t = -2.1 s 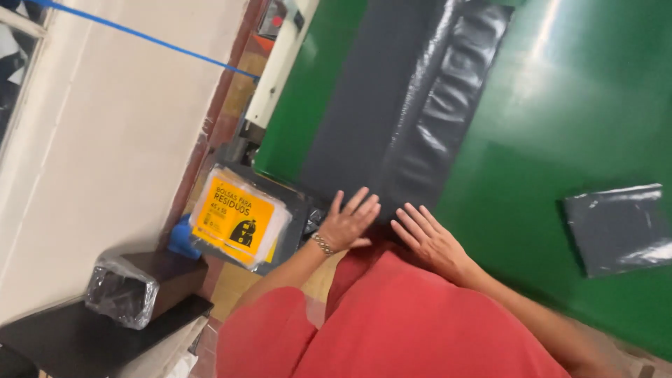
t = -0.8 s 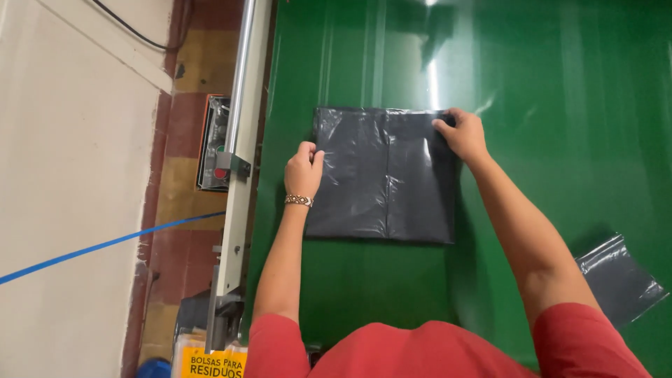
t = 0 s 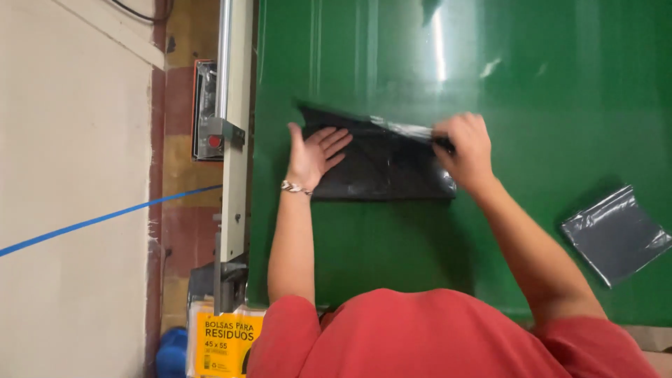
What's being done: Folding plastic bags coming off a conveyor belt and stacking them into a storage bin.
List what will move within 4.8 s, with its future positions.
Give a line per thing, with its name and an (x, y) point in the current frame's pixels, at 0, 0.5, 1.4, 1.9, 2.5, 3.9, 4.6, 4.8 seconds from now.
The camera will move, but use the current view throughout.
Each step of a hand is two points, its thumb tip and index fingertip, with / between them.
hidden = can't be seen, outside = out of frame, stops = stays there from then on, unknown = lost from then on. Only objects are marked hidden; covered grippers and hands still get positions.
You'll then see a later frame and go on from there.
black plastic bag: (378, 161) (381, 173) (403, 214) (391, 204) (370, 202) (523, 240) (615, 236) (621, 242)
black plastic bag: (616, 235) (616, 235) (616, 235) (616, 235) (616, 235) (616, 235) outside outside
left hand: (289, 122)/(337, 128) (378, 162)/(370, 133) (392, 225)/(385, 221) (360, 242)/(353, 244) (344, 247)/(337, 243) (509, 243)/(492, 233) (597, 214)/(591, 196) (600, 215)/(603, 199)
right hand: (434, 145)/(434, 134) (386, 182)/(383, 151) (383, 257)/(373, 243) (365, 243)/(361, 216) (414, 206)/(401, 175) (506, 239)/(534, 226) (621, 248)/(671, 238) (624, 254)/outside

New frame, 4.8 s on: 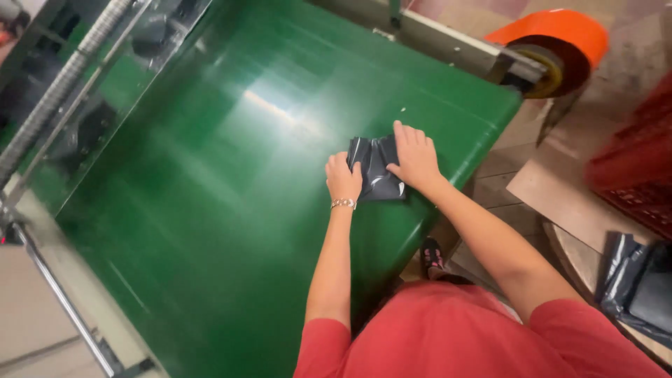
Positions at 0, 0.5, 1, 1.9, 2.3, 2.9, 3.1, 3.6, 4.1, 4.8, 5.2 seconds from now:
black plastic bag: (376, 168) (496, 228) outside outside outside outside hidden hidden hidden hidden hidden
black plastic bag: (431, 205) (487, 241) outside hidden hidden hidden hidden hidden hidden hidden hidden
black plastic bag: hidden hidden hidden hidden hidden hidden hidden (134, 79) (134, 79) (345, 162) (350, 161)
left hand: (358, 164)/(347, 156) (476, 197)/(477, 174) outside outside outside outside (500, 287)/(494, 265) (374, 308)/(365, 291) (378, 270)/(377, 266) (407, 256)/(385, 219) (404, 254)/(393, 228)
right hand: (390, 169)/(398, 121) (486, 215)/(479, 185) outside outside outside outside outside (433, 225)/(428, 194) (431, 169)/(433, 134) (427, 139)/(453, 113) (444, 152)/(465, 142)

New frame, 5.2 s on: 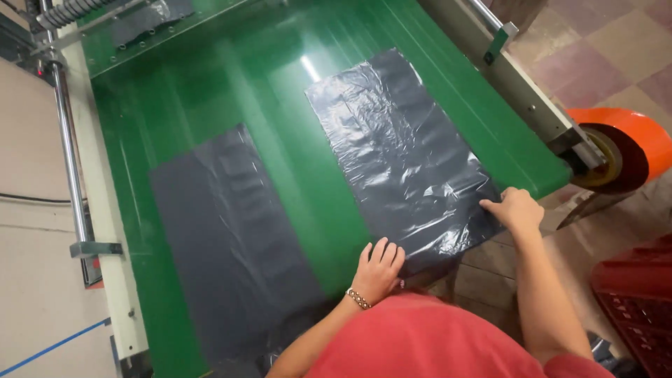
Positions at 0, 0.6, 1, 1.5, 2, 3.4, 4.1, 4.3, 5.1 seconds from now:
black plastic bag: (404, 168) (406, 147) (374, 117) (372, 108) (369, 96) (391, 125) (394, 136) (400, 149) (398, 145)
left hand: (398, 278)/(401, 249) (378, 217)/(377, 209) (325, 110)/(318, 129) (333, 111)/(317, 100) (386, 116)/(378, 110) (335, 161)/(337, 151) (385, 194)/(374, 195) (383, 149)/(389, 159) (351, 259)/(321, 230)
right hand: (479, 203)/(502, 203) (481, 155)/(478, 146) (410, 57)/(409, 64) (396, 94)/(414, 80) (389, 70)/(393, 57) (434, 112)/(429, 104) (396, 185)/(378, 162) (413, 189)/(401, 180) (368, 231)/(356, 213)

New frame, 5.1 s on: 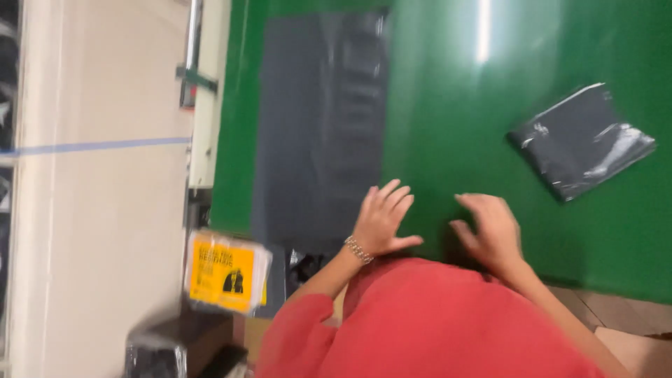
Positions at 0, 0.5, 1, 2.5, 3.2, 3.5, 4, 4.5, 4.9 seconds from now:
black plastic bag: (320, 131) (318, 140) (313, 137) (328, 106) (324, 109) (323, 103) (325, 111) (336, 151) (352, 131)
left hand: (423, 243)/(411, 196) (345, 236)/(331, 195) (306, 201)/(322, 188) (227, 54)/(274, 68) (315, 104)/(304, 73) (303, 130)/(283, 83) (284, 140)/(282, 141) (312, 127)/(319, 158) (315, 134)/(302, 140)
right hand: (457, 222)/(460, 199) (365, 262)/(341, 218) (337, 236)/(335, 227) (351, 81)/(348, 72) (304, 109)/(311, 76) (338, 114)/(352, 78) (329, 162)/(324, 135) (332, 184)/(328, 175) (364, 143)/(362, 146)

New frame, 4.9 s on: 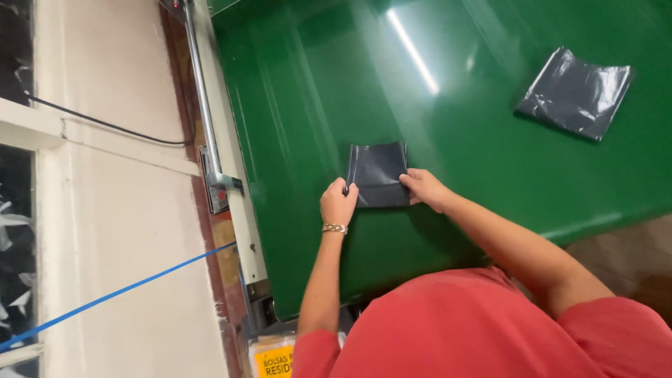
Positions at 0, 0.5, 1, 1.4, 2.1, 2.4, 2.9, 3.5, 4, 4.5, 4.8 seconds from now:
black plastic bag: (575, 93) (575, 93) hidden hidden hidden (660, 191) outside outside hidden hidden hidden
black plastic bag: (378, 175) (391, 175) (590, 92) (578, 94) (606, 107) (666, 184) outside outside hidden hidden outside
left hand: (354, 185)/(344, 195) (370, 167)/(363, 167) (554, 81)/(533, 83) (552, 80)/(528, 85) (594, 101)/(588, 83) (625, 178)/(649, 154) outside outside unknown
right hand: (398, 176)/(396, 181) (408, 187)/(408, 179) (620, 92)/outside (605, 95)/(644, 62) (611, 113)/outside outside outside unknown

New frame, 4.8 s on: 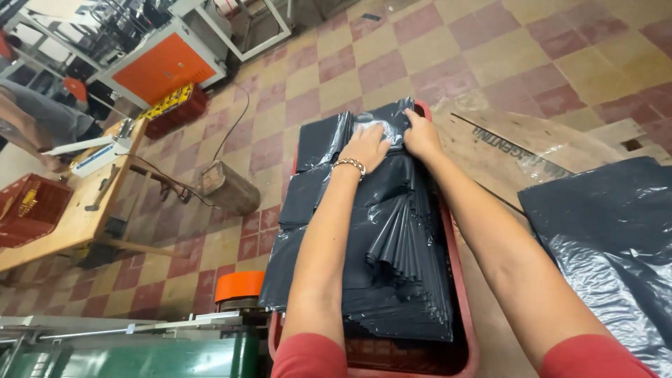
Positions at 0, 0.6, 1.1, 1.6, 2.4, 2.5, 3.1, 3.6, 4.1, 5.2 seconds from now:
left hand: (388, 142)/(382, 129) (401, 176)/(385, 162) outside outside outside outside outside outside outside outside
right hand: (409, 128)/(405, 110) (395, 133)/(382, 119) (400, 303)/(376, 298) outside outside/(226, 372) outside/(239, 370) (138, 375)/(144, 360) outside outside outside

